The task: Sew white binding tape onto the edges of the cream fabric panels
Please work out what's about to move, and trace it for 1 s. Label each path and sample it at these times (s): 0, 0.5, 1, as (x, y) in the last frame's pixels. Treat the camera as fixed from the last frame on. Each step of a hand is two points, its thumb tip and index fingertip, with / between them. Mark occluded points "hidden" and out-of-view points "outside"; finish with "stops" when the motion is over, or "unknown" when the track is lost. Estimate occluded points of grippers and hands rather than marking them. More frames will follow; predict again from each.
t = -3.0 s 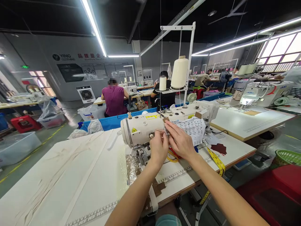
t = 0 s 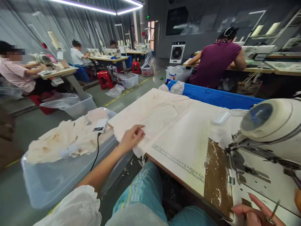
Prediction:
wooden-handled awl: hidden (258, 211) (206, 157)
cream fabric panel: (146, 132) (165, 147) (194, 169)

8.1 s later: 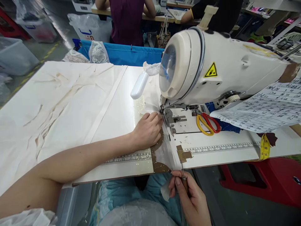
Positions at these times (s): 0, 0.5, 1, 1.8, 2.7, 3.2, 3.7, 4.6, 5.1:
wooden-handled awl: (184, 179) (185, 178) (211, 186) (179, 136) (170, 128) (170, 127) (169, 127) (198, 191) (195, 181)
cream fabric panel: (166, 151) (169, 151) (178, 166) (168, 143) (162, 141) (163, 140) (162, 140) (181, 169) (180, 166)
left hand: (160, 130)/(162, 120) (161, 134)/(164, 124) (158, 123)/(162, 120) (160, 118)/(160, 118) (160, 117)/(161, 118) (160, 116)/(160, 117) (160, 115)/(157, 117) (160, 126)/(164, 123) (155, 127)/(163, 122)
right hand: (176, 177)/(170, 174) (177, 176)/(171, 172) (193, 178)/(182, 173) (179, 139)/(176, 134) (173, 135)/(168, 128) (172, 134)/(168, 127) (172, 134)/(168, 127) (192, 191)/(185, 183) (191, 181)/(183, 174)

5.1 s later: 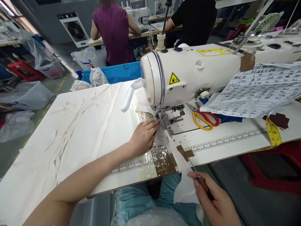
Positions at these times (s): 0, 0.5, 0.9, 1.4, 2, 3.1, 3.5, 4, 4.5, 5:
wooden-handled awl: (200, 180) (187, 172) (188, 164) (182, 153) (175, 145) (166, 149) (170, 136) (167, 133) stops
cream fabric panel: (182, 166) (170, 169) (172, 164) (168, 161) (165, 153) (157, 154) (159, 143) (159, 142) stops
left hand: (153, 132)/(160, 126) (153, 131)/(161, 125) (154, 127)/(161, 126) (153, 128)/(160, 126) (154, 131)/(161, 128) (154, 121)/(155, 123) stops
right hand: (195, 180)/(188, 174) (180, 177)/(173, 172) (181, 166)/(176, 160) (176, 156)/(171, 149) (173, 147)/(168, 142) (167, 151)/(160, 144) (172, 138)/(170, 132) (170, 136)/(167, 131) stops

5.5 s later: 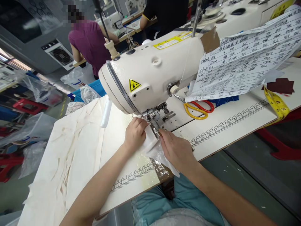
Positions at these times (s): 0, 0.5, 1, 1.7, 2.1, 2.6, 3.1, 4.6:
wooden-handled awl: (159, 134) (184, 160) (175, 161) (171, 151) (168, 149) (164, 145) (164, 146) (185, 144)
cream fabric panel: (154, 148) (162, 157) (160, 156) (162, 155) (163, 154) (158, 147) (151, 144) (139, 125)
left hand: (145, 125)/(149, 127) (148, 133)/(155, 130) (151, 138)/(156, 128) (153, 139)/(153, 125) (154, 141)/(155, 128) (154, 141)/(154, 129) (144, 134)/(149, 125) (159, 145)/(157, 131)
right hand: (161, 137)/(159, 130) (182, 161)/(179, 158) (180, 166)/(174, 159) (175, 155)/(171, 149) (173, 151)/(168, 147) (169, 147)/(164, 144) (164, 148)/(162, 146) (180, 148)/(182, 144)

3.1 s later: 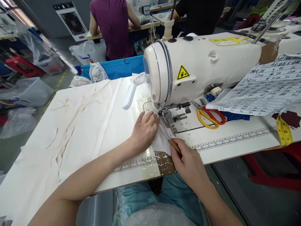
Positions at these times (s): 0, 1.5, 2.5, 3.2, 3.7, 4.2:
wooden-handled awl: (173, 143) (195, 147) (167, 140) (165, 137) hidden hidden
cream fabric panel: (161, 138) (152, 116) (150, 111) (148, 105) stops
cream fabric panel: hidden hidden hidden hidden (62, 155) (51, 169)
left hand: (153, 127)/(159, 120) (166, 141)/(166, 128) (161, 132)/(162, 123) (156, 125)/(159, 120) (57, 163)/(62, 158) (31, 171)/(40, 166)
right hand: (173, 145)/(170, 143) (190, 148)/(189, 146) (165, 141)/(163, 137) (161, 149)/(160, 141) unknown

